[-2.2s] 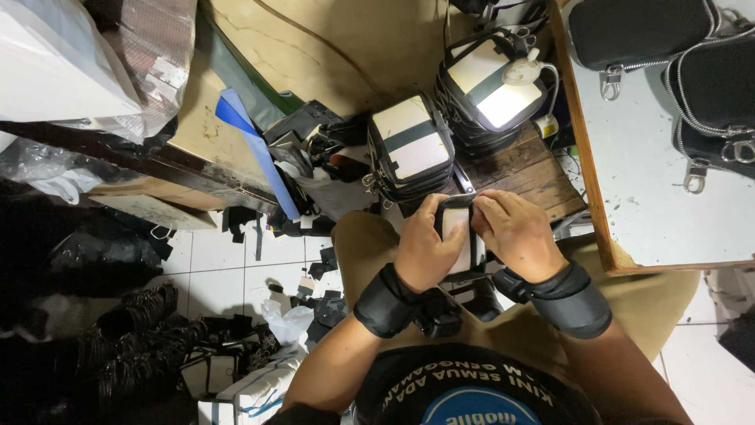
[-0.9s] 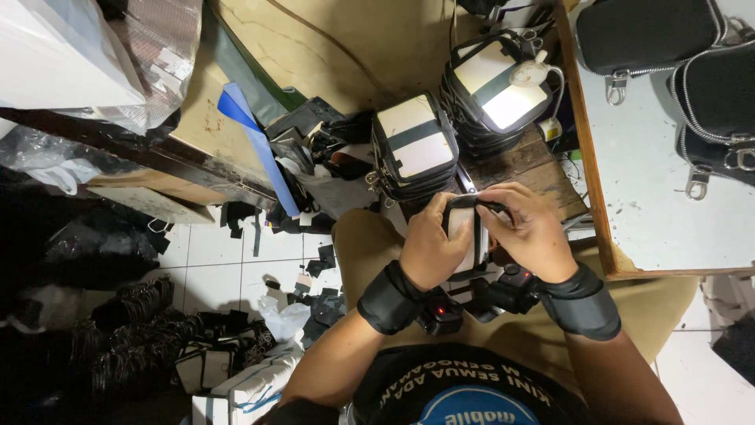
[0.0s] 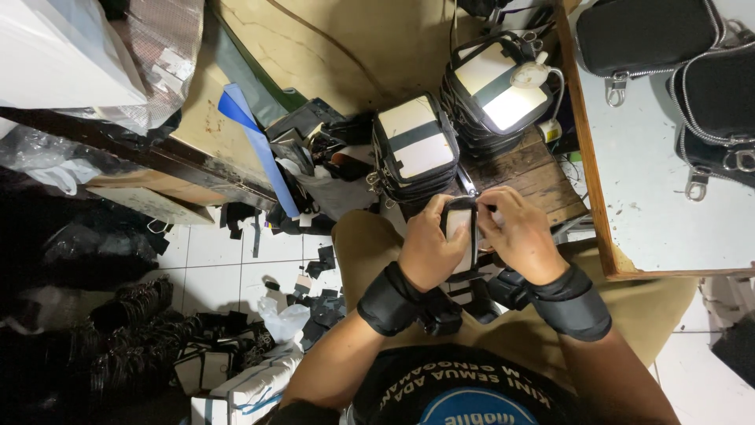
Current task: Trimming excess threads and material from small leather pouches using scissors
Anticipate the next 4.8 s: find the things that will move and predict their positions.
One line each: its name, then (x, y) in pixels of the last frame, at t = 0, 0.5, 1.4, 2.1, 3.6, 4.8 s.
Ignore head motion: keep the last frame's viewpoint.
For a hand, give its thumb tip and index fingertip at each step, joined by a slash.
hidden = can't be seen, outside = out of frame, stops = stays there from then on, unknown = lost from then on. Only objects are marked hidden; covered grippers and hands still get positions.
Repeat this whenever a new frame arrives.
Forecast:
black zippered leather pouch with cream backing: (460, 234) (463, 235) (450, 217) (431, 211) (439, 216) (440, 218)
orange-handled scissors: (470, 187) (470, 187) hidden (510, 234) (497, 239) (507, 239)
left hand: (464, 228)/(460, 204) (461, 220)/(456, 199) (434, 201)/(423, 188) (414, 194)/(407, 182) (425, 198)/(420, 181) (430, 202)/(429, 186)
right hand: (480, 210)/(479, 204) (490, 198)/(489, 191) (487, 232)/(488, 203) (513, 280)/(511, 221) (505, 278)/(499, 228) (510, 265)/(503, 224)

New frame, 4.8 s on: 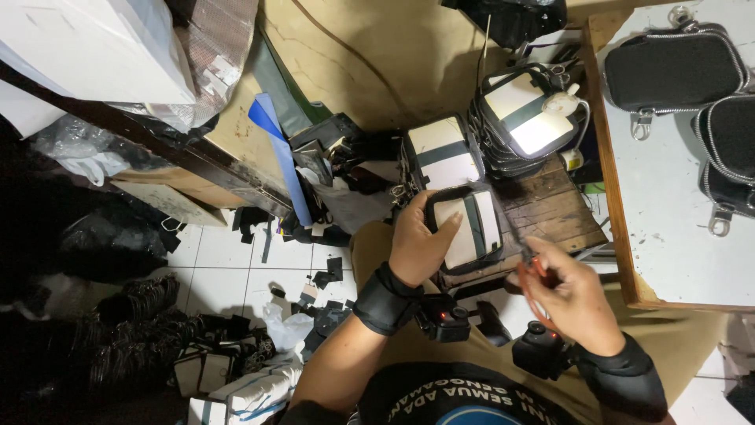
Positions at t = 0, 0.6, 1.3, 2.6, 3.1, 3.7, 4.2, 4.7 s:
black zippered leather pouch with cream backing: (466, 227) (450, 215) (463, 217) (526, 197) (508, 201) (508, 212) (530, 208) (527, 209)
orange-handled scissors: (527, 255) (512, 231) (510, 211) stops
left hand: (458, 211)/(456, 196) (436, 203)/(425, 185) (455, 203)/(441, 186) (481, 209)/(478, 202) (474, 209)/(473, 202) (473, 208)/(469, 206) (478, 203)/(481, 208) (481, 213)/(481, 203)
right hand: (529, 281)/(524, 240) (511, 256)/(519, 236) (488, 262)/(508, 203) (554, 206)/(545, 205) (542, 217)/(545, 203) (556, 250)/(540, 203) (553, 208)/(550, 203) (554, 199)/(547, 203)

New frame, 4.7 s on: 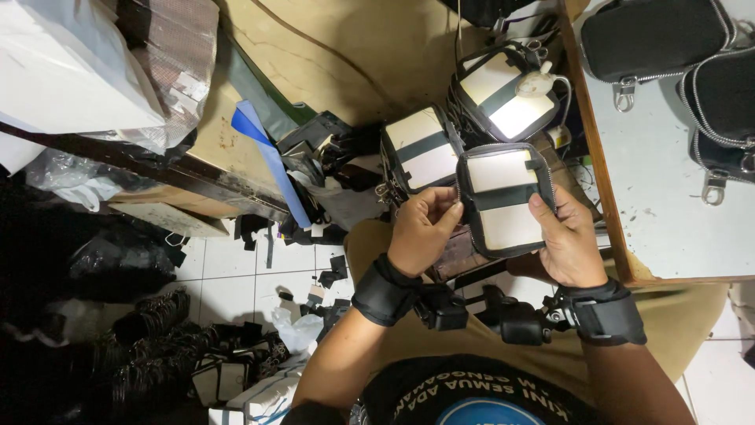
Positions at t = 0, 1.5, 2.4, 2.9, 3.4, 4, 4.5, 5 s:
black zippered leather pouch with cream backing: (505, 198) (482, 225) (483, 230) (486, 231) (486, 220) (481, 204) (480, 218) (489, 229)
left hand: (460, 206)/(460, 196) (475, 221)/(478, 210) (477, 226)/(480, 215) (474, 223)/(478, 213) (471, 215)/(471, 206) (468, 209)/(461, 211) (472, 213)/(461, 213) (481, 223)/(469, 222)
right hand: (528, 186)/(522, 191) (500, 211)/(494, 213) (492, 219)/(490, 216) (500, 209)/(495, 209) (490, 238)/(488, 225) (498, 226)/(494, 219) (498, 234)/(491, 225) (502, 224)/(500, 226)

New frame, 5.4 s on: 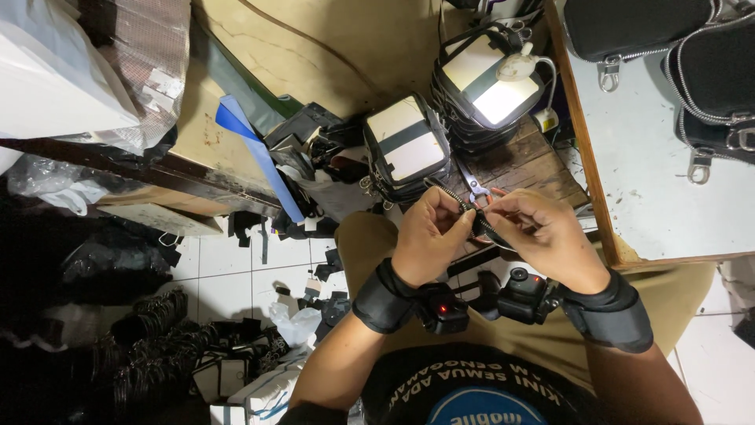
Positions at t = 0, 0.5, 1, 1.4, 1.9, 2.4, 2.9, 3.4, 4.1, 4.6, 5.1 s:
black zippered leather pouch with cream backing: (481, 221) (477, 215) (488, 238) (486, 240) (480, 236) (458, 217) (448, 215) (447, 221) (448, 225) (458, 218) (457, 220)
orange-handled scissors: (475, 187) (475, 187) (475, 187) (475, 187) (485, 197) (495, 208) (505, 218) (471, 241) (473, 240) (463, 245) (461, 245)
left hand: (472, 213)/(460, 212) (462, 206)/(452, 207) (462, 206)/(457, 191) (452, 197)/(455, 199) (438, 198)/(440, 203) (417, 189)/(421, 196) (409, 183)/(401, 202) (416, 186)/(409, 204) (417, 189)/(418, 201) (424, 186)/(428, 197) (425, 188)/(429, 199)
right hand: (489, 218)/(487, 218) (486, 234)/(482, 206) (529, 185)/(517, 201) (517, 189)/(504, 184) (500, 203)/(500, 180) (502, 234)/(502, 196) (522, 235)/(538, 197) (509, 260)/(500, 213) (512, 259)/(498, 215) (507, 261)/(499, 216) (504, 262)/(495, 216)

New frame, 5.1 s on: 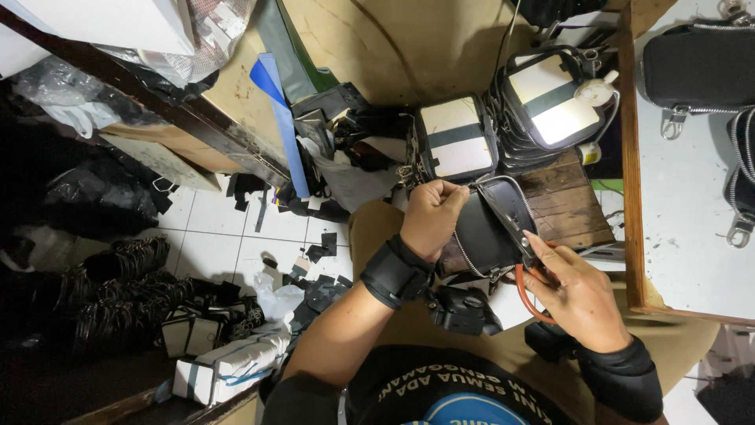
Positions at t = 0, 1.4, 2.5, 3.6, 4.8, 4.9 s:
black zippered leather pouch with cream backing: (491, 227) (481, 240) (482, 238) (486, 229) stops

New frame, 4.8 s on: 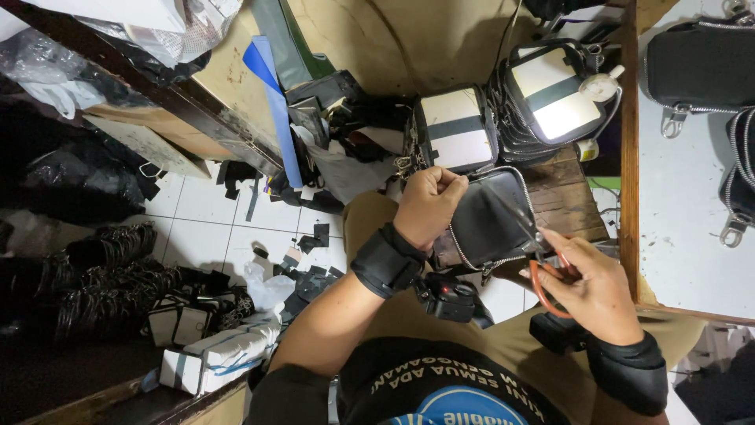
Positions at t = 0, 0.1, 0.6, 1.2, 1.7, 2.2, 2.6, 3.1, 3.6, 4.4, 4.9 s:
black zippered leather pouch with cream backing: (491, 218) (490, 218) (493, 215) (495, 219) (486, 185) (462, 152) (443, 123) (460, 121) (477, 124) (493, 107) (484, 111)
orange-handled scissors: (538, 238) (532, 240) (531, 239) (530, 238) (564, 228) (528, 225) (518, 209) (510, 195) (521, 195) hidden hidden
left hand: (466, 179)/(463, 192) (467, 179)/(465, 192) (469, 180)/(467, 192) (470, 183)/(467, 197) (446, 167)/(448, 172) (412, 153)/(413, 154) (410, 140)/(398, 136) (426, 140)/(415, 132) (439, 146)/(436, 138) (447, 159)/(434, 140) (446, 168)/(440, 146)
right hand: (539, 273)/(542, 233) (532, 275)/(536, 234) (531, 273)/(536, 233) (531, 274)/(534, 233) (559, 254)/(572, 227) (525, 250)/(535, 225) (519, 241)/(525, 210) (509, 233)/(516, 201) (499, 201)/(519, 166) (506, 146)/(557, 115) (484, 165)/(490, 137)

